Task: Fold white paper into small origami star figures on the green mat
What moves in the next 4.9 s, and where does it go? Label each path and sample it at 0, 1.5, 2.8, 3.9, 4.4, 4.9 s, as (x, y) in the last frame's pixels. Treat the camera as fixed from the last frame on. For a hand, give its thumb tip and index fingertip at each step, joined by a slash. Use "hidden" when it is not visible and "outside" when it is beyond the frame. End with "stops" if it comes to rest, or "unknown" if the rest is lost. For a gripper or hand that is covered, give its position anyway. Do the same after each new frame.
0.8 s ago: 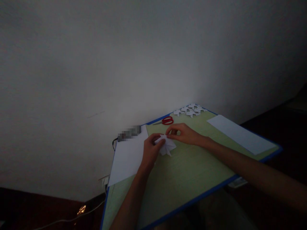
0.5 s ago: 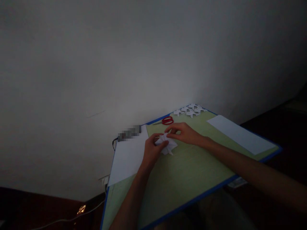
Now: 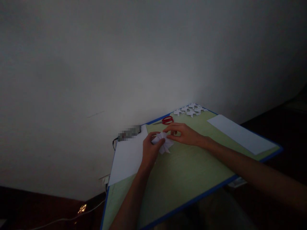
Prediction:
left hand: (165, 139)/(161, 134) (166, 144)/(164, 135) (166, 138)/(161, 134) (168, 140)/(166, 138) (168, 140)/(164, 138) (168, 140)/(164, 135)
right hand: (168, 137)/(164, 133) (169, 139)/(165, 142) (166, 136)/(165, 136) stops

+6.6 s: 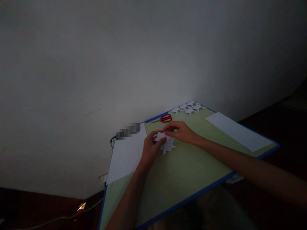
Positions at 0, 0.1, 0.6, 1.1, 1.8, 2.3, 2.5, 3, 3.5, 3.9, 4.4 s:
right hand: (165, 133)/(162, 132) (165, 133)/(162, 132) (164, 136)/(162, 134) (163, 135)/(165, 138) (165, 131)/(166, 134) (164, 132)/(167, 135) (164, 132)/(166, 135) (165, 129)/(165, 132) (165, 135)/(166, 133) (166, 132)/(167, 133) (166, 133)/(169, 134)

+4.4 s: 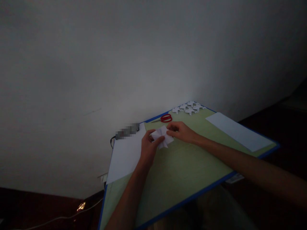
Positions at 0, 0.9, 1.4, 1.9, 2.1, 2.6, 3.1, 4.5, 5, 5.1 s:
partly folded white origami paper: (162, 137) (163, 137) (162, 137) (161, 136) (161, 137) (161, 132) (163, 132) (162, 131) (163, 131) (164, 132)

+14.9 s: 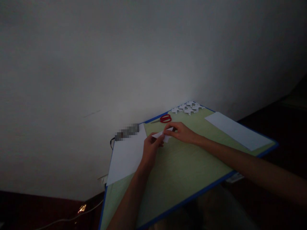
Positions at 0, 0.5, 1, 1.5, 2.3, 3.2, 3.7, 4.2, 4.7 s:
left hand: (164, 135)/(163, 136) (164, 135)/(162, 139) (164, 135)/(163, 138) (164, 135)/(162, 140) (167, 137)/(162, 137) (165, 135)/(163, 138) (161, 133)/(156, 130) (161, 133)/(160, 134) (161, 134)/(159, 133)
right hand: (164, 132)/(165, 133) (165, 129)/(165, 130) (165, 131)/(165, 132) (165, 130)/(165, 131) (166, 128)/(167, 130) (165, 128)/(166, 130) (164, 130)/(162, 129) (165, 128)/(161, 127) (166, 132)/(163, 127)

